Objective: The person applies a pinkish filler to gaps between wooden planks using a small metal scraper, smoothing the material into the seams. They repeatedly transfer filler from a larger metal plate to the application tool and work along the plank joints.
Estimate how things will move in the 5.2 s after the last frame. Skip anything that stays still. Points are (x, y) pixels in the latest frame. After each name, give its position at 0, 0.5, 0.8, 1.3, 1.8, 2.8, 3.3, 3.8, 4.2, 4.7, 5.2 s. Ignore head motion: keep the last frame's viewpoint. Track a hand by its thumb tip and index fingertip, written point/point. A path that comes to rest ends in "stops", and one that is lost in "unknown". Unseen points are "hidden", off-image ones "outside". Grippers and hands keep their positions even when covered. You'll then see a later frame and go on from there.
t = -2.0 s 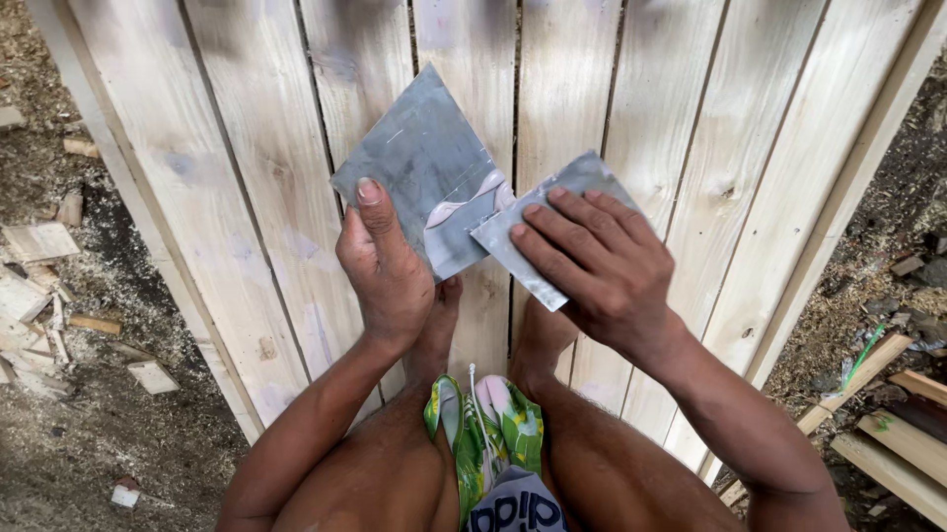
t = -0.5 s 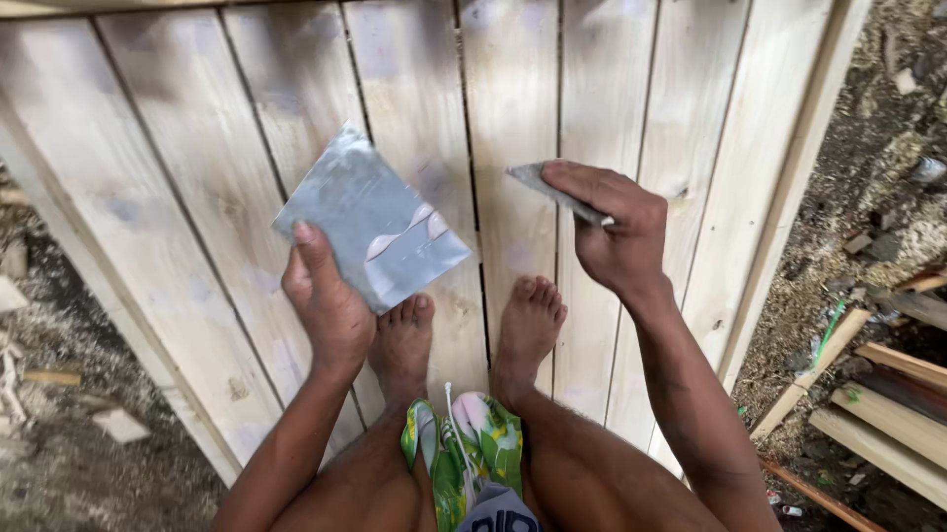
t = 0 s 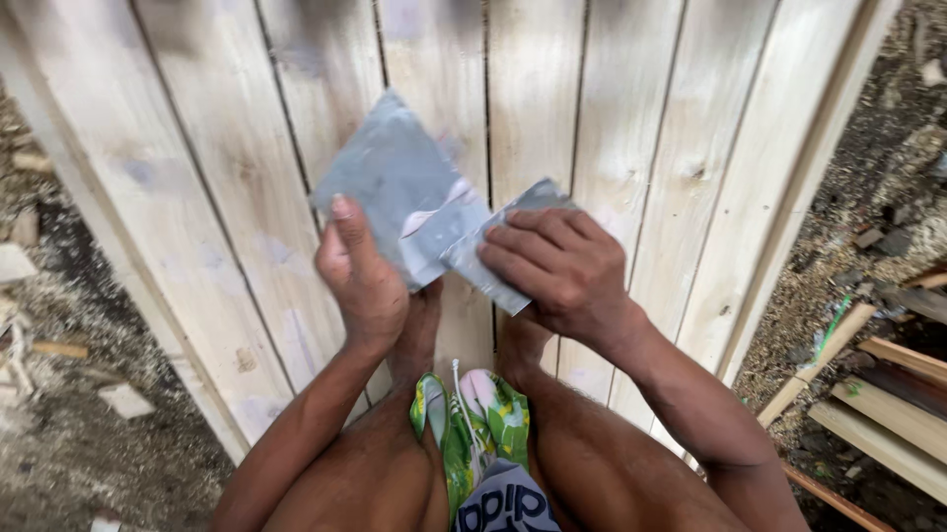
large metal plate: (397, 189) (334, 183) (339, 180) (371, 185) (412, 178) (332, 175) (354, 172) (362, 207) (369, 202) (383, 189) (411, 172)
small metal scraper: (507, 244) outside outside (680, 126) (524, 210) outside (736, 54) outside outside (719, 50) (474, 220)
left hand: (336, 202)/(375, 190) (258, 201)/(292, 179) (270, 192)/(305, 182) (304, 193)/(341, 181) (355, 198)/(396, 215) (264, 184)/(291, 174) (279, 178)/(315, 165) (287, 209)/(328, 192) (295, 202)/(336, 198) (315, 193)/(354, 178) (350, 192)/(405, 207)
right hand: (495, 274)/(490, 245) outside outside (688, 131)/(667, 107) (496, 240)/(491, 210) outside (736, 79)/(725, 38) (807, 36)/(801, 7) (777, 19)/outside (721, 78)/(714, 42) (458, 247)/(448, 216)

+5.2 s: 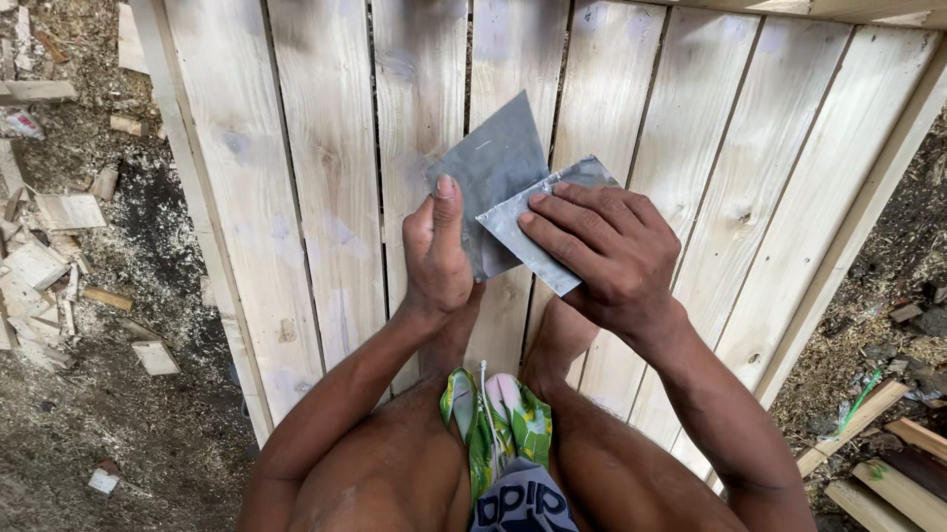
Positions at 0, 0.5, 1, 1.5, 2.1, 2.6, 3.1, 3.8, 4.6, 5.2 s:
large metal plate: (491, 174) (473, 174) (415, 110) (442, 162) (426, 149) (384, 150) (411, 164) (412, 167) (475, 165) (429, 158)
small metal scraper: (547, 222) (538, 260) (568, 252) (549, 248) (612, 219) (844, 101) (876, 48) (863, 73) (631, 245) (610, 254)
left hand: (439, 184)/(477, 206) (416, 191)/(446, 238) (333, 135)/(384, 175) (351, 186)/(404, 145) (347, 175)/(387, 199) (325, 164)/(328, 127) (359, 161)/(368, 149) (363, 156)/(369, 151) (412, 169)/(443, 193) (366, 174)/(386, 175)
right hand: (529, 245)/(526, 215) (516, 283)/(511, 259) (549, 266)/(548, 253) (533, 274)/(540, 255) (579, 244)/(569, 222) (867, 111)/(839, 85) (915, 72)/(887, 38) (849, 82)/(854, 61) (609, 261)/(610, 245) (615, 274)/(595, 255)

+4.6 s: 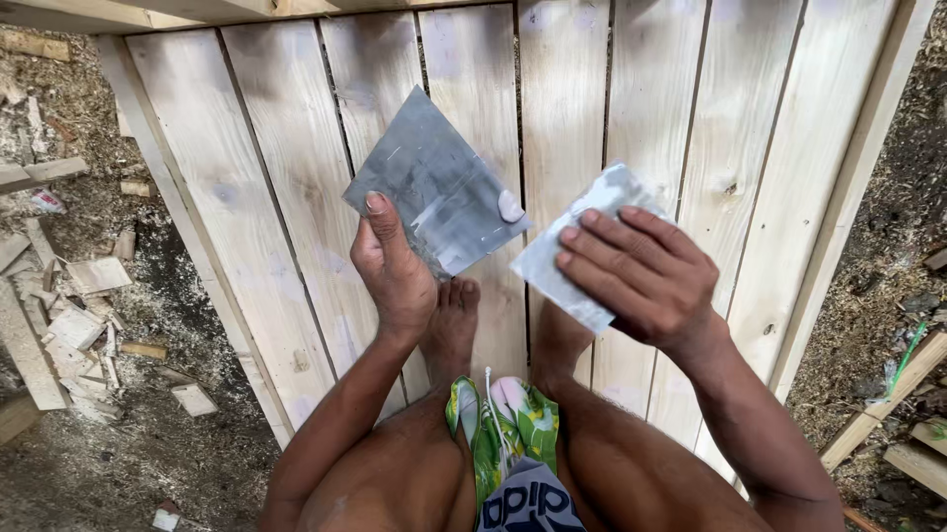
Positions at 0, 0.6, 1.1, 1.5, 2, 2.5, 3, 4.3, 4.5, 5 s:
large metal plate: (434, 185) (389, 185) (404, 176) (419, 170) (411, 179) (408, 200) (447, 193) (412, 175) (428, 170) (435, 157)
small metal scraper: (587, 242) (583, 250) (839, 30) (823, 39) (828, 75) (840, 4) (804, 105) (841, 47) (844, 12) (823, 58)
left hand: (371, 199)/(410, 215) (325, 211)/(353, 206) (356, 177)/(368, 167) (375, 158)/(384, 157) (361, 178)/(381, 171) (358, 192)/(379, 180) (392, 185)/(418, 178) (366, 177)/(377, 158) (386, 163)/(396, 153) (396, 142)/(405, 144)
right hand: (571, 260)/(566, 245) (591, 269)/(568, 253) (854, 44)/(832, 24) (824, 32)/(829, 3) (844, 84)/(822, 60) outside (828, 101)/(813, 84) (823, 54)/(827, 42) (826, 21)/(836, 8) (811, 42)/(830, 32)

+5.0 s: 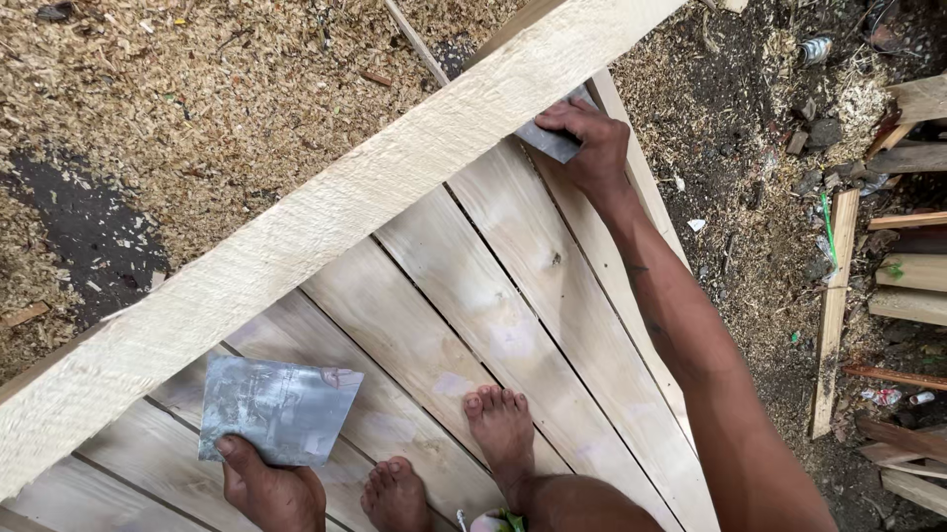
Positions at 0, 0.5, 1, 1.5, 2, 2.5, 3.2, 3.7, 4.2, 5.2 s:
large metal plate: (277, 409) (268, 437) (327, 414) (305, 456) (239, 478) (263, 468) (311, 444) (309, 452) (280, 451) (276, 460)
small metal scraper: (549, 134) (536, 160) (471, 427) (426, 477) (563, 248) (563, 275) (507, 385) (424, 472) (563, 290) (629, 263)
left hand: (220, 447)/(248, 409) (205, 479)/(236, 431) (273, 458)/(316, 438) (247, 506)/(297, 485) outside/(213, 484) (192, 518)/(238, 464) (257, 489)/(303, 462) (254, 503)/(299, 462) (214, 506)/(255, 444) (208, 517)/(253, 463)
right hand: (531, 128)/(540, 114) (547, 155)/(518, 154) (458, 443)/(455, 426) (444, 486)/(420, 478) (582, 264)/(569, 246) (588, 279)/(571, 263) (518, 383)/(498, 378) (434, 482)/(414, 474) (581, 312)/(570, 292) (640, 276)/(628, 264)

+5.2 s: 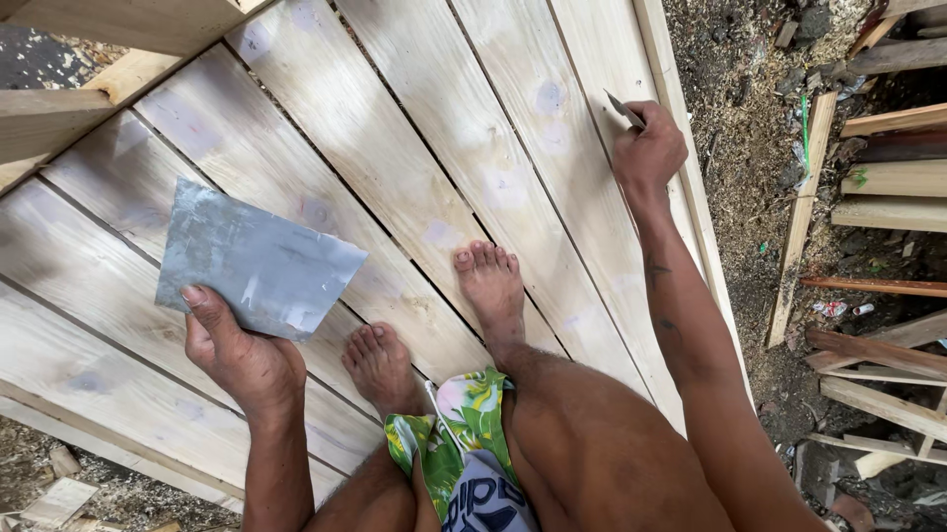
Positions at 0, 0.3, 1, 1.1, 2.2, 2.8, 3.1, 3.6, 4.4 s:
large metal plate: (254, 262) (260, 261) (257, 263) (263, 260) (277, 263) (253, 278) (261, 270) (269, 265) (370, 214)
small metal scraper: (624, 111) (596, 131) (634, 87) (620, 99) (603, 123) (648, 77) (628, 93) (636, 85) (510, 287)
left hand: (181, 302)/(229, 269) (186, 296)/(229, 262) (189, 300)/(229, 268) (193, 295)/(234, 264) (208, 298)/(251, 267) (183, 321)/(227, 285) (191, 308)/(231, 273) (202, 296)/(239, 262) (304, 251)/(338, 214)
right hand: (636, 126)/(624, 111) (595, 154)/(594, 128) (638, 111)/(636, 90) (626, 129)/(622, 110) (611, 123)/(610, 124) (657, 98)/(652, 74) (628, 124)/(629, 98) (645, 103)/(641, 85) (510, 284)/(510, 272)

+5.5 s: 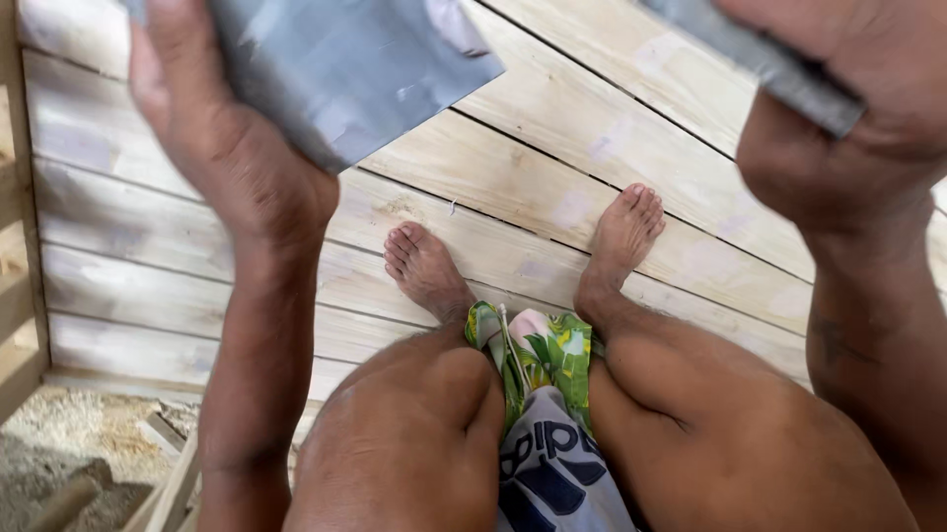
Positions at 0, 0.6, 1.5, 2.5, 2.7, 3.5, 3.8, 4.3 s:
large metal plate: (348, 59) (309, 134) (338, 139) (329, 116) (353, 97) (458, 54) (452, 56) (406, 30)
small metal scraper: (755, 56) (475, 195) (472, 222) (577, 136) outside (631, 61) (591, 102) outside
left hand: outside (205, 145)/(237, 104) (234, 145)/(269, 113) (254, 113)/(285, 79) (283, 117)/(312, 83) (408, 64)/(433, 60) (410, 67)/(432, 53) (343, 44)/(364, 36)
right hand: (787, 73)/(739, 53) (490, 211)/(481, 195) (488, 234)/(466, 223) (595, 140)/(581, 122) (699, 10)/outside (655, 60)/(627, 37) (618, 133)/(574, 108) outside

